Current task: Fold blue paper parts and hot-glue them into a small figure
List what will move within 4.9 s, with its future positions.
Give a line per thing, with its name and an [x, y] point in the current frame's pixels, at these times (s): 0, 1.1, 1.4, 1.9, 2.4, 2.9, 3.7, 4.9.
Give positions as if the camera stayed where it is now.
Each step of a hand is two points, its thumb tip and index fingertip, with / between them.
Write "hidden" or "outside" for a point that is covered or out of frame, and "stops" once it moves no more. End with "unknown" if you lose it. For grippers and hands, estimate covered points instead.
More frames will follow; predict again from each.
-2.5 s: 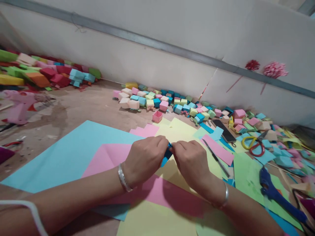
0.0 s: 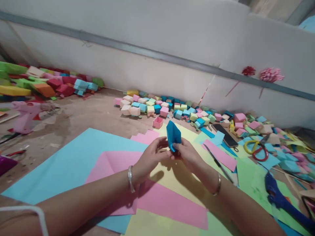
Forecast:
dark blue folded paper box: [173, 136] [163, 141] [168, 143] [168, 144] [173, 138] [172, 143] [176, 145] [175, 150]
left hand: [172, 150]/[172, 139] [162, 143]/[161, 147] [167, 148]/[172, 143] [166, 148]/[171, 144] [170, 148]/[170, 143] [172, 149]/[169, 139] [170, 148]/[170, 147] [172, 149]/[176, 144]
right hand: [172, 146]/[171, 143] [171, 148]/[168, 148] [173, 146]/[173, 148] [172, 146]/[173, 138] [177, 141]/[176, 138] [173, 145]/[171, 142] [172, 148]/[173, 147] [181, 141]/[174, 141]

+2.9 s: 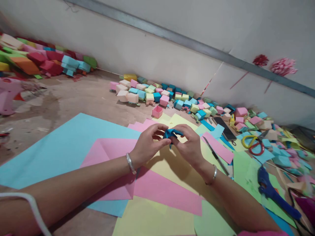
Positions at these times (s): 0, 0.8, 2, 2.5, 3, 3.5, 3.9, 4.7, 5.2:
dark blue folded paper box: [172, 134] [176, 136] [174, 141] [175, 139] [172, 141] [171, 143] [171, 143] [167, 133] [167, 140]
left hand: [171, 140]/[168, 130] [169, 139]/[169, 138] [172, 140]/[175, 135] [171, 138]/[174, 134] [172, 140]/[172, 137] [171, 141]/[170, 140] [170, 140]/[169, 140] [167, 132]/[166, 134] [165, 137]/[165, 144]
right hand: [172, 136]/[171, 133] [172, 140]/[173, 138] [181, 133]/[174, 133] [179, 135]/[173, 126] [175, 134]/[175, 134] [173, 137]/[172, 138] [174, 138]/[172, 136] [175, 136]/[172, 134] [172, 142]/[167, 145]

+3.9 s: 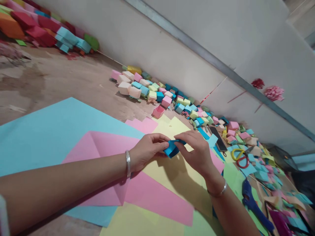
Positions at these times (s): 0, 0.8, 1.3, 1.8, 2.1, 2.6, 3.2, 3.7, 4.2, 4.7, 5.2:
dark blue folded paper box: [173, 148] [170, 136] [168, 144] [170, 140] [171, 140] [172, 143] [170, 144] [170, 143] [169, 146] [168, 142] [166, 142]
left hand: [173, 144]/[170, 144] [171, 135]/[169, 137] [166, 141]/[166, 148] [168, 138]/[169, 139] [168, 137]/[170, 137] [172, 143]/[173, 138] [170, 149]/[171, 147] [169, 145]/[171, 143] [168, 141]/[165, 148] [171, 141]/[164, 142] [170, 143]/[162, 142]
right hand: [176, 142]/[174, 141] [177, 141]/[174, 139] [173, 146]/[167, 149] [176, 141]/[181, 140] [172, 141]/[170, 138] [174, 141]/[172, 141] [175, 143]/[172, 140] [171, 142]/[169, 142] [170, 147]/[168, 145] [177, 141]/[172, 138] [170, 145]/[168, 144]

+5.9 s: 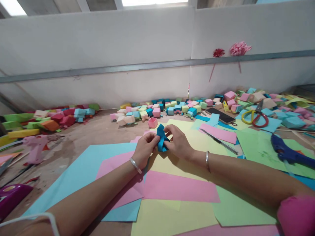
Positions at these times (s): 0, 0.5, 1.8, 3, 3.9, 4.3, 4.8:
left hand: [162, 137]/[158, 141] [160, 135]/[159, 139] [163, 138]/[162, 136] [163, 142]/[163, 142] [158, 145]/[161, 143] [155, 141]/[158, 138] [159, 142]/[164, 140]
right hand: [168, 142]/[164, 133] [167, 140]/[162, 142] [166, 137]/[164, 125] [168, 140]/[161, 127] [165, 146]/[154, 130] [167, 141]/[165, 142] [169, 141]/[168, 139]

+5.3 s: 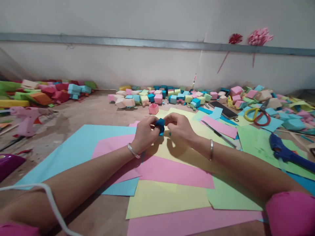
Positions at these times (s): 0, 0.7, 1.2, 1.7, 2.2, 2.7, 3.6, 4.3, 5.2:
dark blue folded paper box: [160, 127] [159, 127] [160, 130] [161, 132] [162, 135] [162, 135] [162, 127] [164, 125] [163, 129]
left hand: [157, 128]/[161, 127] [159, 128]/[161, 128] [159, 130]/[160, 129] [159, 131]/[159, 130] [159, 133]/[161, 132] [156, 134]/[160, 129] [160, 120]/[165, 125] [170, 133]/[172, 125] [163, 122]/[167, 125]
right hand: [170, 127]/[163, 123] [165, 130]/[161, 128] [166, 129]/[163, 128] [167, 129]/[163, 130] [163, 130]/[163, 131] [166, 131]/[165, 133] [168, 124]/[166, 124] [169, 124]/[170, 126] [168, 127]/[167, 129]

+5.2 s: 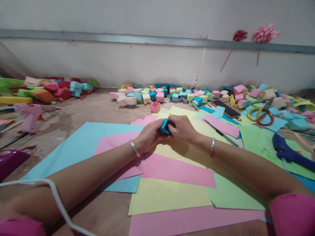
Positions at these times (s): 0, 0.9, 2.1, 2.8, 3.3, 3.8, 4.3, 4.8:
dark blue folded paper box: [165, 127] [176, 112] stops
small light blue paper piece: [219, 112] [219, 112] hidden hidden [192, 123] [191, 136] [205, 103] [217, 94]
dark blue paper strip: [225, 117] [225, 117] [225, 117] [225, 117] [225, 117] [225, 117] [215, 110] [230, 101]
left hand: [165, 119]/[169, 123] [189, 171]/[193, 171] [189, 166]/[193, 167] [189, 167]/[191, 170] [184, 136]/[173, 119] [180, 136]/[177, 129] [180, 143]/[183, 137] [181, 144]/[184, 138]
right hand: [170, 125]/[169, 127] [186, 109]/[180, 109] unknown

